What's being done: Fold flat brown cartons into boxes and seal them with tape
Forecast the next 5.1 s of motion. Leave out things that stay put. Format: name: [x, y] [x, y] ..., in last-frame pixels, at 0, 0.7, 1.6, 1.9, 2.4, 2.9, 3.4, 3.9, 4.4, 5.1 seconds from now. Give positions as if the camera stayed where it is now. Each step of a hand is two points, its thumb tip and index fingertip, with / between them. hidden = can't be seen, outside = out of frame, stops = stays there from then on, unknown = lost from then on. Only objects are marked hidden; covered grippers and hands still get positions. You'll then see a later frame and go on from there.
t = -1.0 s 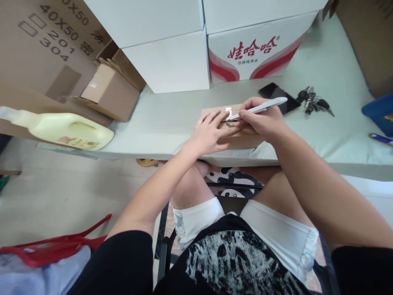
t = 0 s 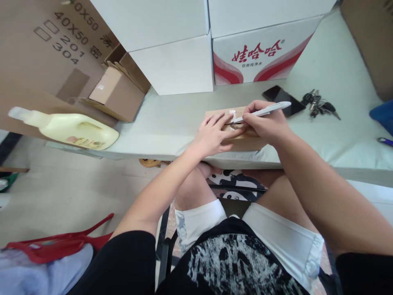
white utility knife: [262, 112] [264, 111] [267, 108] [265, 109] [267, 108] [263, 110] [265, 110] [296, 103] hidden hidden
left hand: [229, 144]/[242, 129] [229, 145]/[240, 130] [230, 145]/[242, 129] [229, 145]/[241, 130] [230, 145]/[240, 130] [229, 145]/[241, 129] [229, 145]/[241, 130] [230, 144]/[241, 130] [230, 144]/[241, 130] [206, 123]/[207, 127]
right hand: [243, 119]/[246, 119] [244, 117]/[246, 118] [244, 113]/[249, 114] [244, 115]/[248, 115] [246, 114]/[250, 115] [244, 118]/[247, 118] [247, 117]/[249, 116] [277, 101]/[287, 104] unknown

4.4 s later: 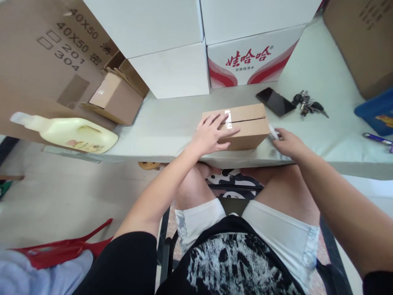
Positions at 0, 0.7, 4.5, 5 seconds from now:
small brown cardboard box: [238, 127] [236, 130] hidden [211, 159]
left hand: [227, 143]/[237, 129] [202, 123]/[204, 127] unknown

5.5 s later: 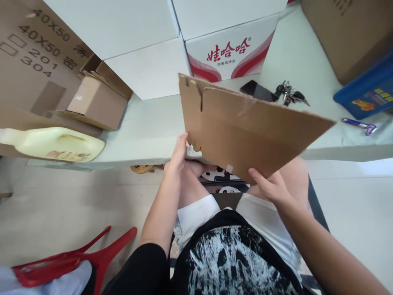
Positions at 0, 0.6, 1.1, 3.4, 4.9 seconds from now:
small brown cardboard box: [243, 131] [256, 138] [387, 35] [275, 35] [275, 35]
small brown cardboard box: [98, 103] [98, 103] [98, 103] [98, 103] [115, 108]
left hand: [184, 132]/[189, 135] [203, 136]/[198, 135] [225, 112]/[225, 108] [192, 116]/[197, 113] [102, 114]/[96, 120]
right hand: [246, 168]/[245, 166] [266, 166]/[266, 157] [338, 104]/[357, 92] [215, 134]/[213, 127] [213, 135]/[215, 130]

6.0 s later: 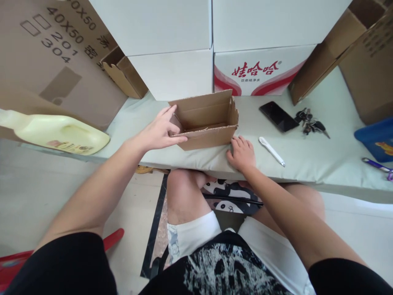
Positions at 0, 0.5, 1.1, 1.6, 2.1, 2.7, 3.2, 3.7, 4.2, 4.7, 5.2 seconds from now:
small brown cardboard box: [206, 123] [232, 136] [240, 139] [238, 140] [236, 141] [238, 141] [236, 159] [243, 160] [243, 150] [245, 153] [246, 152]
left hand: [186, 139]/[167, 141] [207, 152]/[190, 155] [214, 146]/[210, 133] [216, 139]/[205, 123] [217, 140]/[209, 121] [216, 141]/[213, 129] [210, 133]/[214, 138] [216, 138]/[217, 151] [220, 128]/[219, 130] [237, 151]/[241, 148] [232, 169]/[242, 143]
right hand: [229, 150]/[229, 141] [250, 152]/[257, 127] [253, 155]/[250, 144] [257, 145]/[267, 128] [257, 144]/[254, 132] [247, 161]/[254, 137] [264, 142]/[254, 141] [271, 148]/[265, 142] [263, 140]/[262, 143] [264, 139]/[261, 141] [282, 156]/[280, 150]

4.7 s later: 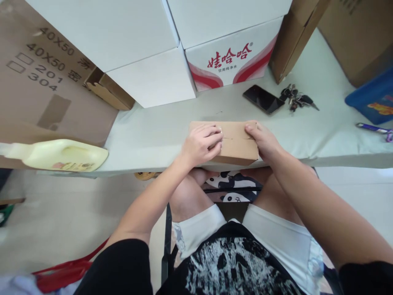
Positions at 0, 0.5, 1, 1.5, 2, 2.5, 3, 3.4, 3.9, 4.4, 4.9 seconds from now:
white utility knife: hidden [264, 137] [262, 134] [319, 110] [254, 123] [249, 129] [247, 129] [246, 129] [246, 129] [249, 128] [251, 128]
left hand: [218, 142]/[222, 139] [219, 161]/[224, 134] [218, 164]/[227, 134] [218, 163]/[232, 139] [220, 164]/[232, 138] [221, 162]/[233, 141] stops
right hand: [243, 125]/[243, 128] [268, 138]/[266, 133] [265, 139]/[263, 141] [277, 113]/[281, 117] [235, 125]/[238, 130] [232, 130]/[234, 136] [229, 130]/[234, 136] [232, 131]/[234, 137] [231, 131]/[234, 138] [234, 131]/[238, 136] [236, 130]/[241, 136]

